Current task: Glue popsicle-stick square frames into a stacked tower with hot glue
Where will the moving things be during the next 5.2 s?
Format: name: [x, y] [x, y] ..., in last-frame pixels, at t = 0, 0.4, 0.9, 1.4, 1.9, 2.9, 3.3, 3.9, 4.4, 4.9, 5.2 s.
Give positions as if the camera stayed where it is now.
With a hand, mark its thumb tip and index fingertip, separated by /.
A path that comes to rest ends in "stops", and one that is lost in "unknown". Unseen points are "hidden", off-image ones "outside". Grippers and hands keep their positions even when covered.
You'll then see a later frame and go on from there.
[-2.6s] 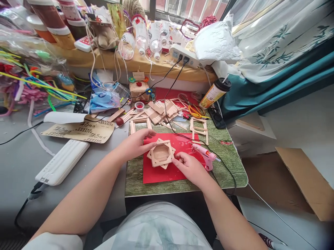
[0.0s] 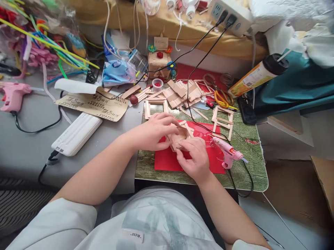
left hand: [171, 143]/[178, 140] [172, 129]/[170, 125] [172, 130]/[166, 131] [171, 130]/[167, 131] [167, 126]/[163, 126] [169, 131]/[161, 133] [163, 134]/[164, 134] [162, 132]/[163, 133] [163, 131]/[163, 132] [162, 135]/[164, 132] [165, 133]/[165, 131]
right hand: [180, 152]/[176, 145] [186, 145]/[190, 132] [189, 144]/[192, 134] [190, 143]/[196, 131] [189, 144]/[193, 129] [168, 143]/[176, 122] [169, 143]/[176, 122] [169, 143]/[175, 123] [169, 143]/[175, 123] [185, 141]/[192, 124] [194, 141]/[196, 130]

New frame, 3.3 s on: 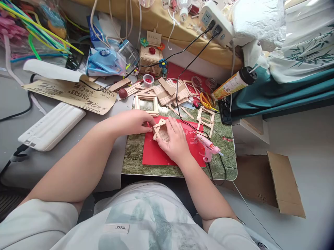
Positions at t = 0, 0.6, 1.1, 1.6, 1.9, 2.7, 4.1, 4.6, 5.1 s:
popsicle-stick square frame: [146, 104] [146, 104] [146, 104] [146, 104] [146, 104] [146, 102] [178, 128] [175, 130] [179, 133]
left hand: [152, 129]/[153, 129] [151, 127]/[152, 128] [152, 127]/[152, 128] [151, 130]/[153, 127] [154, 128]/[154, 127] [148, 110]/[149, 111] [165, 122]/[168, 118] [166, 121]/[164, 119] [151, 137]/[147, 136]
right hand: [157, 138]/[165, 118] [157, 138]/[164, 119] [158, 138]/[164, 119] [173, 136]/[180, 120] [181, 136]/[183, 127] [177, 137]/[182, 126] [191, 135]/[192, 131] [189, 136]/[191, 130] [193, 129]/[191, 126]

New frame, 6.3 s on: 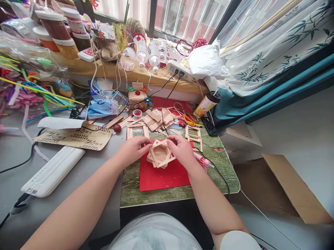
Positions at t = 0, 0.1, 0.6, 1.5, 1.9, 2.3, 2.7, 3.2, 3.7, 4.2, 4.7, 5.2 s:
left hand: [151, 145]/[151, 146] [152, 146]/[151, 146] [160, 169]/[156, 143] [158, 164]/[158, 149] [158, 165]/[160, 150] [157, 166]/[158, 151] [157, 166]/[158, 151] [157, 165]/[158, 150] [156, 168]/[156, 144] stops
right hand: [168, 141]/[166, 139] [168, 141]/[166, 139] [173, 146]/[170, 141] [174, 161]/[170, 156] [172, 161]/[169, 156] [173, 160]/[169, 155] [174, 160]/[169, 156] [174, 160]/[170, 155] [175, 161]/[172, 157] stops

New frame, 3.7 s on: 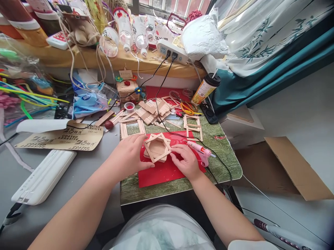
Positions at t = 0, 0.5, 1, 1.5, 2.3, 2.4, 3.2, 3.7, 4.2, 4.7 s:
left hand: [153, 164]/[151, 139] [155, 164]/[150, 137] [154, 161]/[152, 138] [154, 162]/[152, 138] [153, 156]/[150, 132] [155, 158]/[152, 135] [153, 161]/[152, 138] stops
right hand: [173, 154]/[170, 151] [172, 155]/[170, 150] [173, 154]/[169, 151] [172, 153]/[169, 151] [174, 154]/[175, 146] [174, 153]/[175, 146] [172, 154]/[169, 151] stops

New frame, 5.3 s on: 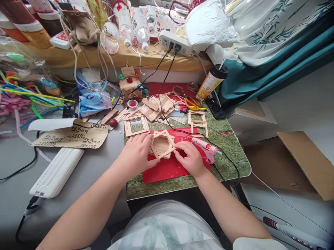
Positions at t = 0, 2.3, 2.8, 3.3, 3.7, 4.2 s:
popsicle-stick square frame: [162, 144] [162, 139] [162, 133] [157, 128] stops
pink hot glue gun: [206, 147] [223, 145] [224, 136] [178, 139] stops
left hand: [158, 157]/[156, 135] [159, 154]/[153, 131] [158, 149]/[152, 129] [153, 140]/[146, 125] stops
right hand: [176, 150]/[173, 147] [212, 148]/[212, 144] [211, 138]/[211, 139] [171, 144]/[167, 136] stops

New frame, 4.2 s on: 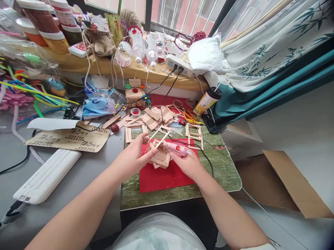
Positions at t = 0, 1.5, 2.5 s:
pink hot glue gun: [177, 149] [186, 150] [183, 174]
left hand: [156, 149]/[149, 134] [158, 154]/[149, 132] [157, 156]/[150, 134]
right hand: [170, 153]/[167, 146] [178, 154]/[175, 147] [179, 179]/[189, 182]

